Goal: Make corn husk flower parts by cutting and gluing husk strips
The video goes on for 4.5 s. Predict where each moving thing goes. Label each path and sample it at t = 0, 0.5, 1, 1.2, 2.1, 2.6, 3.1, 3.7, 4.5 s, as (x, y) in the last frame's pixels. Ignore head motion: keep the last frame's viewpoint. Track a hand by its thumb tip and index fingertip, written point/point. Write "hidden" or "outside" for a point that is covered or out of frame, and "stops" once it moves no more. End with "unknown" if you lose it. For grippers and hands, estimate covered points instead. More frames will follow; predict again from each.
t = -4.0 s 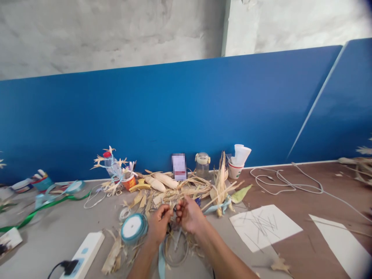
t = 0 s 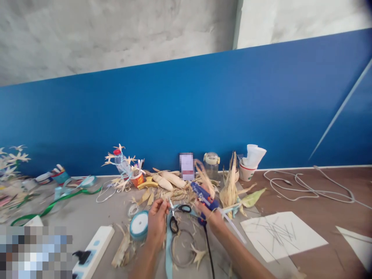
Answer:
blue hot glue gun: (203, 196) (189, 209) (187, 213) (188, 213) (187, 214) (188, 214) (189, 213) (194, 210) (202, 229)
small rolled corn husk piece: (166, 202) (169, 202) (170, 203) (170, 202) (170, 203) (170, 202) (170, 202) (171, 203) (178, 206)
long folded corn husk strip: (203, 175) (211, 181) stops
left hand: (167, 200)/(166, 202) (170, 203)/(169, 204) (171, 202)/(171, 205) (171, 202)/(171, 205) (172, 203)/(171, 205) (172, 202)/(172, 203) (171, 202)/(170, 204) (173, 203)/(171, 205) (178, 208)/(176, 211)
right hand: (195, 201)/(194, 200) (182, 220)/(182, 216) (182, 225)/(183, 222) (182, 224)/(183, 222) (183, 225)/(189, 229) (183, 224)/(188, 228) (183, 225)/(188, 227) (195, 222)/(198, 211) (182, 207)/(179, 204)

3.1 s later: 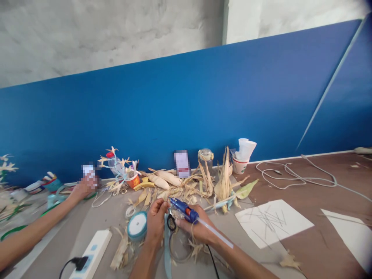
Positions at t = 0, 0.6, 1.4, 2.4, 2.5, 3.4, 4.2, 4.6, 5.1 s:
blue hot glue gun: (184, 210) (190, 206) (198, 224) stops
small rolled corn husk piece: (166, 201) (167, 202) (174, 204) (178, 208) (178, 208) stops
left hand: (167, 201)/(167, 203) (169, 201)/(167, 203) (174, 206)/(172, 209) (176, 211)/(176, 214) (175, 212)/(177, 214) (178, 215)/(179, 219) (180, 212)/(182, 216) stops
right hand: (179, 222)/(184, 223) (192, 218)/(195, 207) (177, 205)/(175, 202) (180, 209)/(182, 212) (182, 205)/(184, 211) (181, 207)/(185, 215) (182, 205)/(185, 210) stops

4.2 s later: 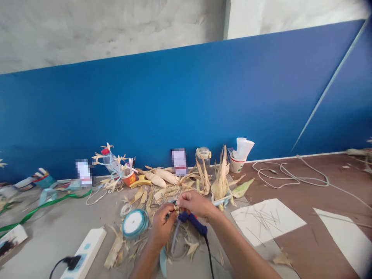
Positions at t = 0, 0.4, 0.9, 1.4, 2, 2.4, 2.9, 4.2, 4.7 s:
left hand: (176, 211)/(178, 215) (177, 212)/(180, 217) (176, 212)/(179, 216) (175, 210)/(177, 213) (176, 211)/(177, 219) (178, 213)/(177, 222) (180, 214)/(179, 223) (171, 208)/(173, 212) (173, 210)/(175, 216)
right hand: (179, 204)/(182, 209) (178, 204)/(182, 211) (177, 204)/(181, 209) (172, 201)/(178, 207) (176, 206)/(176, 207) (178, 210)/(178, 212) (177, 211)/(177, 209) (179, 192)/(179, 194) (181, 208)/(172, 209)

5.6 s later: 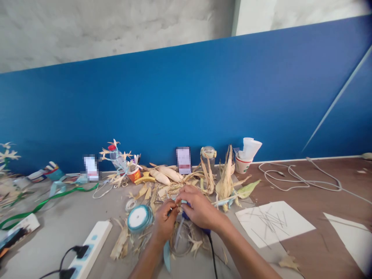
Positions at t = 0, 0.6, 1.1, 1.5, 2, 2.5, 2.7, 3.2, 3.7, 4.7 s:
small rolled corn husk piece: (177, 205) (177, 206) (175, 203) (173, 201) (172, 200) (171, 200) (171, 201) (171, 203) (166, 199) (164, 199)
left hand: (177, 207)/(177, 213) (180, 208)/(180, 214) (178, 206)/(177, 212) (176, 204)/(175, 211) (175, 203)/(174, 208) (173, 202)/(172, 204) (173, 202)/(172, 203) (173, 203)/(173, 206) (169, 199)/(170, 198) (168, 198)/(168, 199)
right hand: (184, 204)/(175, 206) (187, 207)/(178, 208) (184, 203)/(174, 195) (181, 203)/(175, 204) (190, 195)/(186, 196) (174, 206)/(174, 201) (173, 207)/(174, 202) (172, 208)/(175, 204) (187, 196)/(184, 196) (184, 208)/(177, 205)

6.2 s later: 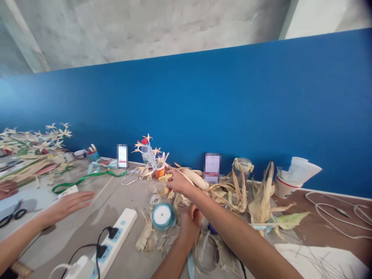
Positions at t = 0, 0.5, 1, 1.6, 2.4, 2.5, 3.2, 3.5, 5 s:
small rolled corn husk piece: hidden hidden hidden (195, 206) (197, 207) (198, 207) (194, 204) (191, 198) (190, 201)
thin wooden stick: (256, 225) (256, 225) (256, 225) (256, 225) hidden hidden (268, 189) (253, 211) (222, 219)
left hand: (200, 211)/(202, 214) (206, 209)/(202, 215) (199, 210)/(198, 214) (197, 204)/(196, 206) (200, 205)/(198, 206) (200, 206)/(199, 207) (198, 202)/(196, 204) (194, 200)/(192, 198) (195, 201)/(195, 202)
right hand: (167, 187)/(164, 175) (157, 193)/(156, 186) (173, 190)/(170, 183) (218, 189)/(214, 190) (230, 210)/(226, 213) (240, 222)/(233, 221) (258, 190)/(253, 188) (239, 207)/(234, 204) (219, 252)/(223, 258)

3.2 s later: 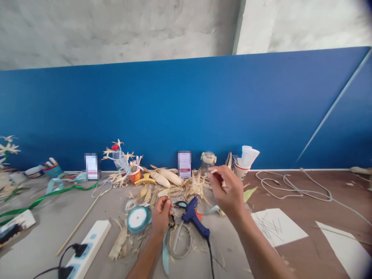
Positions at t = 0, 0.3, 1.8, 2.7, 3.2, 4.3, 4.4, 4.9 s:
small rolled corn husk piece: (168, 201) (165, 196) (164, 199) (162, 198) (160, 198) (152, 197) (153, 197) (163, 199)
thin wooden stick: (214, 174) (202, 192) (183, 205) (178, 225) stops
left hand: (171, 198)/(170, 200) (167, 197)/(166, 196) (167, 197)/(168, 199) (166, 198)/(166, 199) (165, 197)/(165, 198) (156, 195)/(158, 198) (157, 195)/(159, 199) (167, 198)/(168, 204)
right hand: (209, 176)/(206, 175) (198, 193)/(193, 191) (189, 237)/(193, 242) (187, 188)/(185, 189) (187, 183)/(184, 176) (165, 223)/(163, 225) (167, 210)/(168, 211) (176, 201)/(178, 202)

